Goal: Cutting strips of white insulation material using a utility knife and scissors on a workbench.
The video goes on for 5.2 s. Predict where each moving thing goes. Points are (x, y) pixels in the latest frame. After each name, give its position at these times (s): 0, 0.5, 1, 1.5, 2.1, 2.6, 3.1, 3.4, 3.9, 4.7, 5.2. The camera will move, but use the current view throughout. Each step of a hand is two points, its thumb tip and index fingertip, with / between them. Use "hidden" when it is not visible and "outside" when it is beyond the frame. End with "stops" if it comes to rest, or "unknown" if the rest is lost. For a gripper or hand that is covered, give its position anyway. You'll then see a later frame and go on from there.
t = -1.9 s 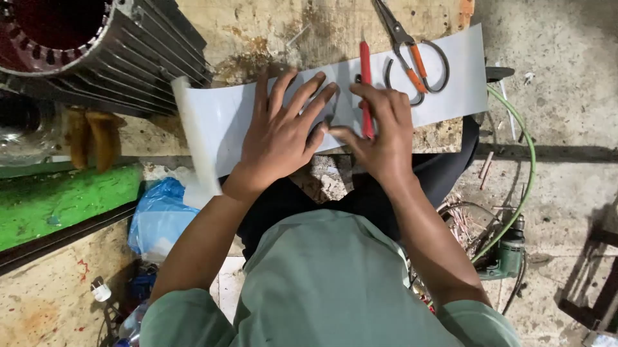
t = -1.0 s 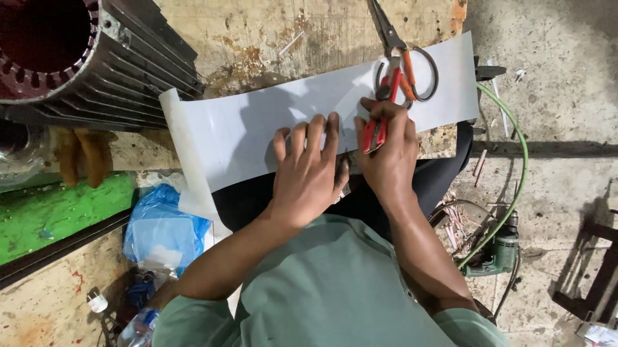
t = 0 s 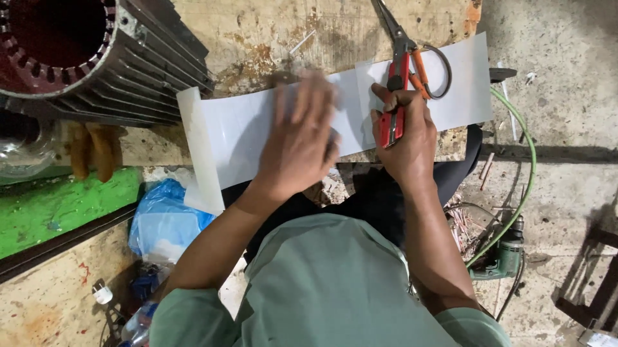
red utility knife: (396, 93) (392, 94) (382, 106) (379, 108) (380, 106) (380, 105) (379, 106) (422, 110) (389, 114) (377, 127) (389, 182)
narrow translucent white strip: (366, 106) (362, 105) (357, 110) stops
left hand: (335, 134)/(333, 90) (345, 127)/(359, 102) (334, 129)/(350, 105) (333, 127)/(347, 98) (334, 125)/(348, 97) (334, 126)/(347, 97) (346, 132)/(345, 99) (353, 141)/(344, 98) (347, 144)/(343, 100) (343, 151)/(346, 96) (351, 137)/(349, 88)
right hand: (371, 112)/(391, 112) (363, 115)/(384, 111) (363, 139)/(382, 125) (357, 140)/(375, 126) (360, 139)/(377, 121) (356, 142)/(376, 125) (354, 140)/(373, 126) (419, 136)/(422, 124) (389, 122)/(387, 93) (375, 140)/(378, 108) (387, 194)/(392, 164)

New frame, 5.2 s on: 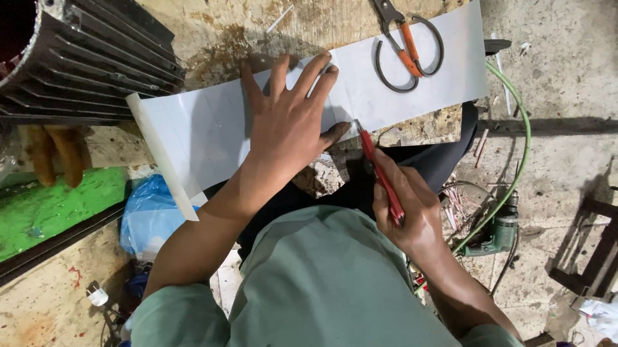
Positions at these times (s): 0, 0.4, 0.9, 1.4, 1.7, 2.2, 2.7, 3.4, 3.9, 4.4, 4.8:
long white insulation sheet: (323, 98) (323, 98) (294, 114) (295, 108) (301, 100) (296, 101) stops
red utility knife: (380, 173) (393, 187) (364, 81) (375, 76) (365, 67) (377, 83) (385, 82) (360, 97) (360, 96) (410, 99) (377, 102)
narrow translucent white strip: (343, 93) (343, 93) (316, 111) (331, 99) (339, 91) (353, 80) (360, 79) (337, 95) stops
left hand: (339, 125)/(334, 71) (348, 125)/(333, 73) (307, 119)/(309, 78) (310, 118)/(306, 83) (330, 141)/(333, 109) (339, 103)/(341, 53) (294, 102)/(272, 55) (318, 110)/(333, 70) (323, 106)/(330, 75) (336, 117)/(332, 74) (340, 128)/(328, 68)
right hand: (379, 185)/(383, 153) (394, 199)/(394, 170) (349, 103)/(352, 89) (344, 95)/(356, 76) (344, 93)/(359, 76) (356, 113)/(363, 94) (370, 114)/(372, 96) (337, 129)/(350, 115) (336, 129)/(350, 114) (379, 134)/(395, 115) (382, 111)/(378, 78)

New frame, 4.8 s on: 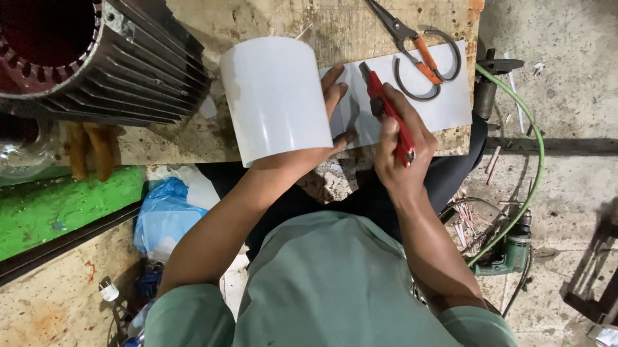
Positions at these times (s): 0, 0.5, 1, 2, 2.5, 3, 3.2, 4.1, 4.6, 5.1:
long white insulation sheet: (311, 112) (311, 112) (311, 112) (309, 113) (290, 121) (295, 117) (293, 117) (299, 116) (300, 109) (300, 116)
red utility knife: (387, 113) (370, 111) (368, 124) (404, 165) (388, 101) (382, 99) (381, 99) (398, 85) (407, 79) (413, 78)
narrow translucent white strip: (351, 104) (351, 104) (351, 104) hidden hidden hidden (335, 111) (357, 99) (353, 100) (350, 101)
left hand: (351, 137)/(342, 80) (352, 139)/(346, 77) (343, 140)/(344, 83) (346, 131)/(340, 88) (324, 127)/(329, 85) (322, 121)/(335, 110) (327, 116)/(337, 89) (341, 143)/(346, 128) (364, 113)/(363, 64) (363, 156)/(362, 97)
right hand: (391, 121)/(389, 91) (366, 119)/(369, 89) (365, 134)/(366, 102) (390, 182)/(392, 164) (342, 130)/(376, 101) (334, 138)/(373, 99) (329, 141)/(370, 99) (363, 114)/(381, 91) (374, 116)/(388, 90) (378, 116)/(395, 87)

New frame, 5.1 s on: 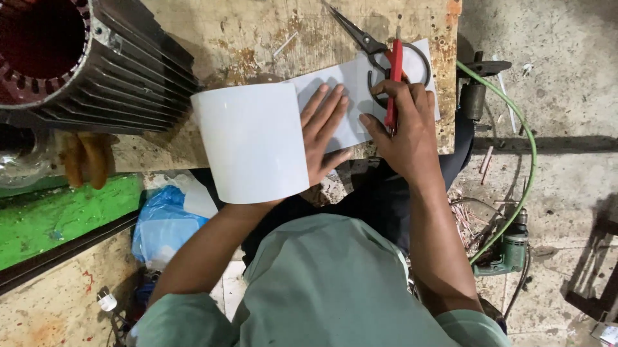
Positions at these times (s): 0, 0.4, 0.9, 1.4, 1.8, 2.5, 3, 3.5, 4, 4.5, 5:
red utility knife: (394, 81) (388, 82) (383, 85) (384, 86) (383, 85) (382, 86) (383, 87) (404, 93) (368, 111) (356, 115) (362, 139)
left hand: (351, 157)/(348, 101) (325, 117)/(321, 74) (323, 121)/(337, 88) (323, 119)/(332, 88) (321, 120)/(331, 87) (326, 120)/(331, 88) (327, 121)/(331, 89) (334, 133)/(328, 90) (347, 134)/(334, 76) (337, 140)/(331, 83) (346, 132)/(332, 82)
right hand: (363, 118)/(377, 90) (347, 127)/(371, 95) (338, 132)/(365, 98) (337, 132)/(364, 97) (337, 132)/(365, 96) (337, 133)/(365, 96) (337, 133)/(365, 96) (389, 124)/(393, 99) (377, 122)/(373, 91) (357, 125)/(356, 98) (362, 152)/(364, 125)

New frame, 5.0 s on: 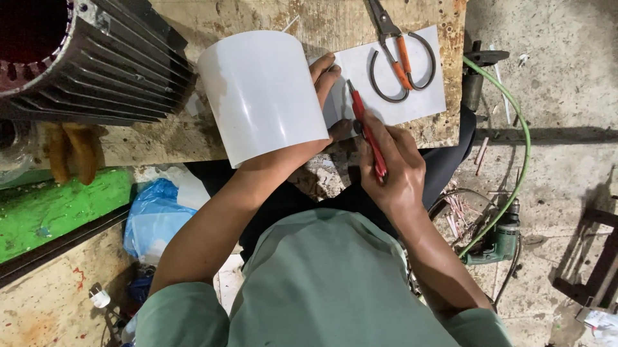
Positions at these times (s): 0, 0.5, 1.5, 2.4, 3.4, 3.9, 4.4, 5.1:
long white insulation sheet: (286, 104) (286, 104) (278, 111) (270, 113) (266, 151) (268, 141) (264, 145) (269, 156)
red utility knife: (367, 130) (383, 188) (381, 79) (366, 82) (360, 86) (350, 84) (339, 103) (351, 96)
orange-handled scissors: (393, 45) (393, 45) (406, 47) (408, 48) (407, 41) stops
narrow translucent white strip: (340, 97) (340, 97) (342, 60) (340, 84) (337, 87) (332, 87) (319, 102) (335, 95)
left hand: (349, 122)/(336, 70) (347, 119)/(336, 68) (302, 118)/(318, 74) (120, 121)/(203, 49) (132, 225)/(95, 205) (267, 112)/(268, 79) (254, 6)/outside (308, 91)/(309, 82)
right hand: (367, 144)/(370, 116) (381, 200)/(389, 176) (346, 97)/(370, 83) (357, 102)/(365, 90) (344, 119)/(364, 95) (341, 118)/(351, 99) (354, 132)/(344, 117) (366, 127)/(354, 110)

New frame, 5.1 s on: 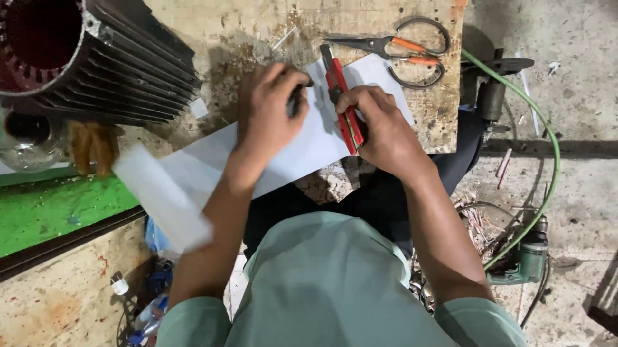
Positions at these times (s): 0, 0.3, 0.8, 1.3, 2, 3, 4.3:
long white insulation sheet: (261, 154) (250, 158) (251, 140) stops
red utility knife: (341, 99) (342, 94) (337, 96) (334, 104) (331, 103) (329, 103) (334, 103)
orange-handled scissors: (392, 48) (392, 48) (393, 30) stops
left hand: (304, 95)/(304, 86) (304, 104)/(305, 99) (311, 88)/(308, 70) (321, 121)/(308, 89) (318, 122)/(304, 93) (315, 123)/(300, 93) (327, 141)/(301, 85)
right hand: (357, 130)/(342, 113) (344, 129)/(343, 104) (340, 131)/(337, 108) (344, 136)/(338, 115) (348, 144)/(334, 112) (340, 146)/(333, 112) (337, 111)/(333, 83)

